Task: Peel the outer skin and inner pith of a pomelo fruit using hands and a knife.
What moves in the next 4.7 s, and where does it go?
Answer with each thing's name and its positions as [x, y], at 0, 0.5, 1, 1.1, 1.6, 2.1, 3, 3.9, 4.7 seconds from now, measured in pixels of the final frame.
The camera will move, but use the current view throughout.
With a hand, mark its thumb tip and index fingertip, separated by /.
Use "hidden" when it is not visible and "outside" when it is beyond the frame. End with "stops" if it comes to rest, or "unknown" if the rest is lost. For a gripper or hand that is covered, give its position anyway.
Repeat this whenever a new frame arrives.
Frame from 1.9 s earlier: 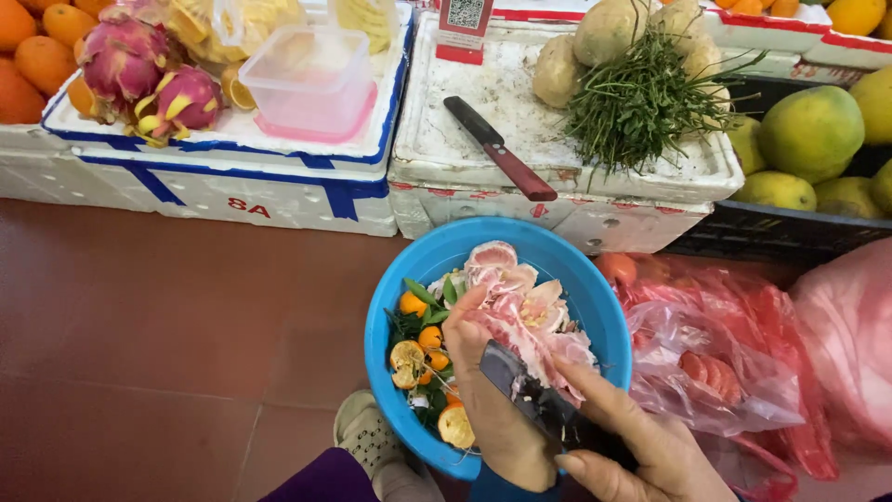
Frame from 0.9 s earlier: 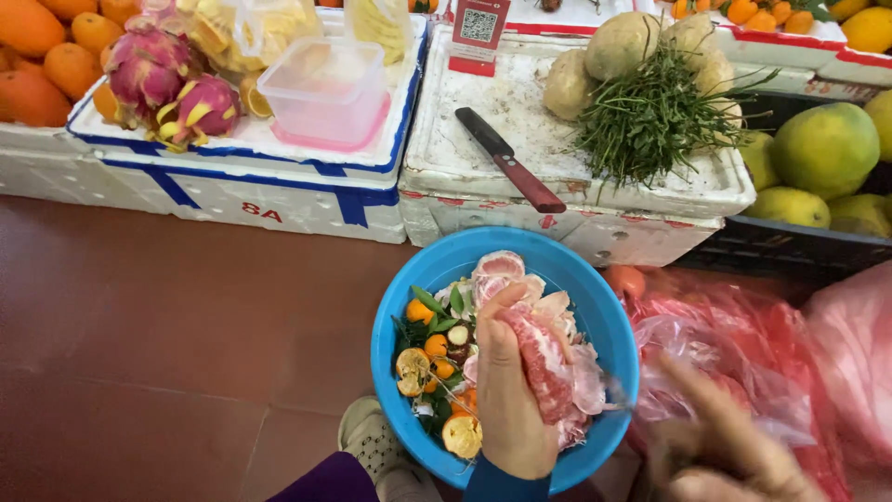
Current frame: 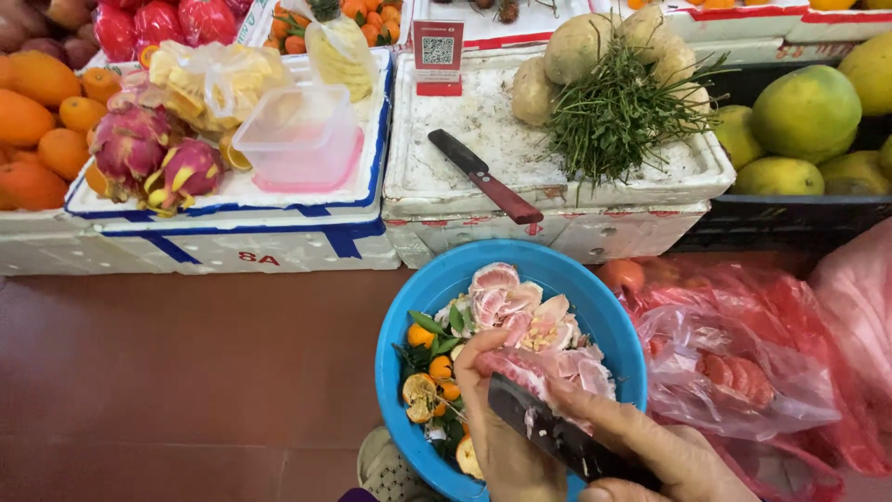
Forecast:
large dark-handled knife: [571, 443] [584, 430] [699, 425] [800, 321] [680, 437] [573, 415] [573, 415] [573, 415] [549, 448]
peeled pink pomelo segment: [527, 376] [555, 386] [579, 409] [564, 414] [541, 406] [486, 367] [693, 368] hidden hidden
clear plastic bag of pomelo segments: [734, 374] [734, 374] [734, 374] [734, 374] [734, 374] [734, 374] [696, 365] [698, 373] [727, 374]
left hand: [485, 374]/[497, 338] [510, 393]/[520, 346] [546, 394]/[553, 348] [533, 388]/[547, 351] [503, 386]/[523, 349] [445, 344]/[469, 327] [678, 404]/[689, 376] [688, 400]/[682, 381] [496, 328]/[496, 329]
right hand: [591, 496]/[560, 394] [618, 489]/[591, 419] [736, 415]/[681, 372] [865, 356]/[771, 325] [697, 454]/[647, 357] [562, 376]/[567, 365] [737, 361]/[748, 353] [709, 355]/[731, 354] [573, 479]/[550, 451]

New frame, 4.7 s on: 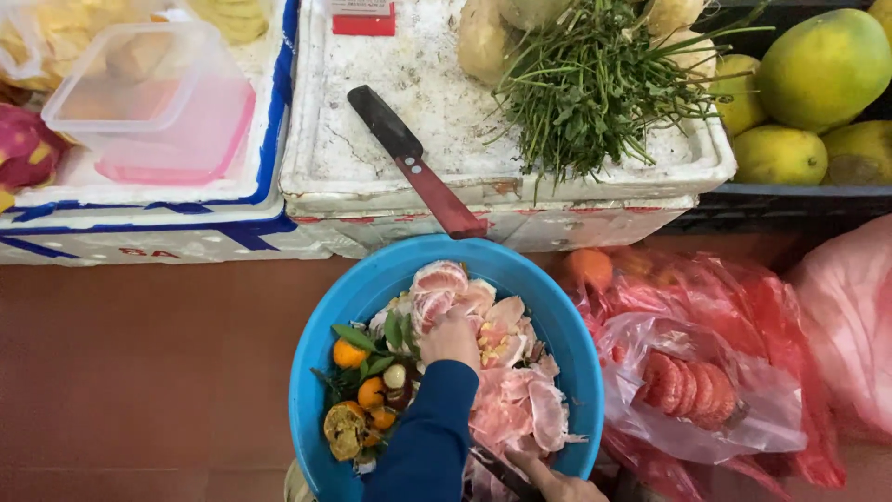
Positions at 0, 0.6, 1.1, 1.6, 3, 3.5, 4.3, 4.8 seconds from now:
large dark-handled knife: [511, 478] [524, 464] outside outside outside outside outside outside
pomelo segment with pale membrane: hidden [437, 290] [503, 465] outside [499, 494] outside outside outside
left hand: [458, 324]/[457, 323] [441, 309]/[424, 298] [465, 448]/[485, 423] outside/[458, 492] [461, 481]/[496, 466] [473, 501]/outside outside outside
right hand: [539, 485]/[516, 455] [525, 478]/[513, 433] outside/[579, 455] outside outside/[557, 485] outside outside outside

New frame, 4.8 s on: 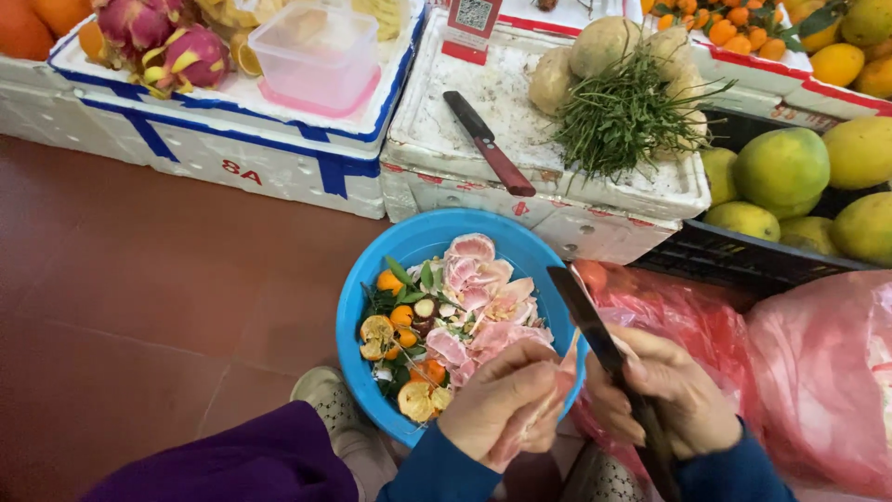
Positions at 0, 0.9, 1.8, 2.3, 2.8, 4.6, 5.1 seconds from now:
large dark-handled knife: [617, 372] hidden [547, 410] stops
pomelo segment with pale membrane: [530, 416] [485, 360] [496, 363] [514, 346] [482, 346] hidden [469, 345]
left hand: [537, 370]/[553, 370] [460, 317]/[473, 320] [469, 322]/[491, 333] [520, 337]/[517, 312] [470, 331]/[485, 312] unknown
right hand: [634, 358]/[582, 354] [507, 378]/[502, 382] [521, 364]/[514, 357] [536, 344]/[529, 349] [517, 372]/[528, 374] [555, 343]/[557, 333] [507, 380]/[501, 362]

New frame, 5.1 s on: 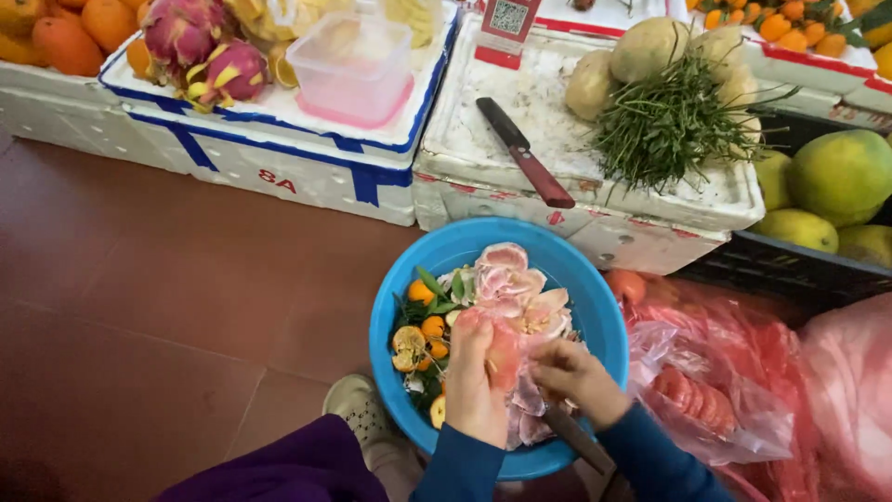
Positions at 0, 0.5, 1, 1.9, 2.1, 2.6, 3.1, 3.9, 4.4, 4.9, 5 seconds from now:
pomelo segment with pale membrane: [498, 353] [545, 337] [539, 339] [545, 346] [556, 355] [552, 366] [542, 357] [497, 345] [521, 358] [519, 348] [517, 351]
left hand: [479, 333]/[487, 314] [527, 345]/[515, 324] [519, 342]/[514, 318] [522, 340]/[536, 323] [532, 341]/[553, 322] [529, 338]/[560, 345] [542, 349]/[550, 338] [501, 328]/[504, 320] [523, 332]/[529, 331] [473, 328]/[509, 312] [479, 333]/[515, 314]
right hand: [536, 387]/[530, 368] [568, 337]/[562, 312] [579, 329]/[577, 315] [593, 335]/[586, 329] [593, 342]/[586, 335] [582, 350]/[574, 342] [560, 357]/[562, 351] [530, 384]/[536, 387] [624, 330]/[628, 327] [555, 372]/[553, 363] [542, 369]/[541, 355]

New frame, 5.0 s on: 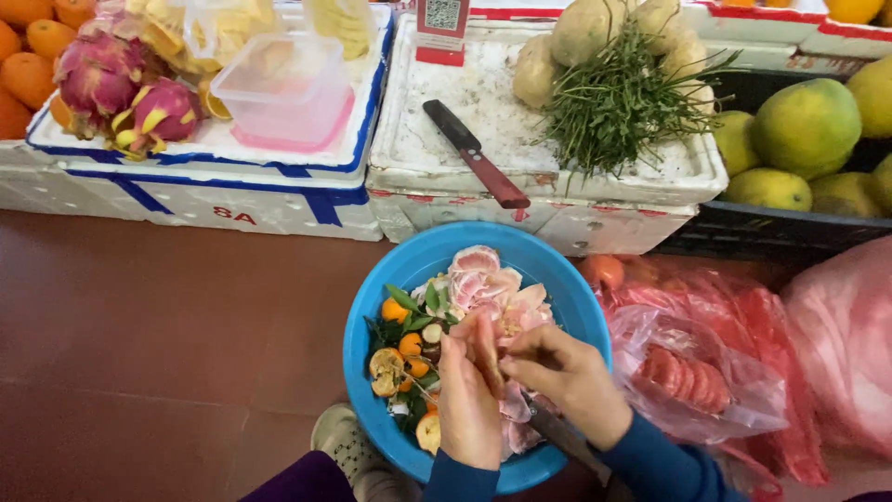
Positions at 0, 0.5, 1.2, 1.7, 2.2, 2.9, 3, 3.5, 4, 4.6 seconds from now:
left hand: [443, 341]/[480, 314] [483, 342]/[495, 314] [474, 342]/[476, 312] [486, 345]/[476, 311] [482, 346]/[470, 312] [473, 356]/[460, 318] [469, 355]/[457, 314] [462, 354]/[468, 315] [466, 353]/[473, 313] [476, 364]/[488, 326]
right hand: [515, 367]/[512, 352] [519, 362]/[513, 359] [515, 359]/[513, 359] [514, 360]/[513, 352] [513, 365]/[514, 354] [524, 354]/[529, 346] [522, 354]/[523, 342] [522, 365]/[517, 367] [522, 382]/[520, 377] [517, 395]/[515, 389]

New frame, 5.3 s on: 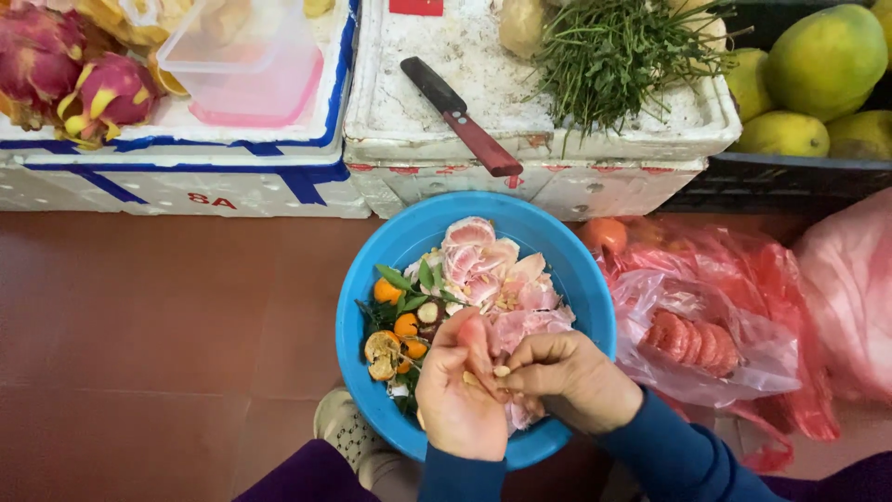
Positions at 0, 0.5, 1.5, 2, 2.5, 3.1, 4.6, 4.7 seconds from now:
large dark-handled knife: [558, 414] [558, 414] [558, 414] [558, 414] [548, 402] [583, 389] [523, 464] [519, 468]
pomelo segment with pale membrane: [478, 353] [481, 347] [482, 346] [464, 353] [467, 358] [467, 362] [461, 378] [461, 378]
left hand: [456, 350]/[469, 313] [457, 347]/[465, 308] [409, 335]/[460, 297] [405, 331]/[450, 314] [406, 327]/[455, 315] [410, 322]/[456, 314] [399, 353]/[457, 330] [398, 351]/[459, 330]
right hand: [514, 380]/[507, 373] [518, 372]/[518, 361] [521, 356]/[521, 353] [548, 340]/[548, 331] [528, 403]/[521, 367] [577, 402]/[569, 315] [548, 485]/[519, 409] [551, 489]/[518, 413]

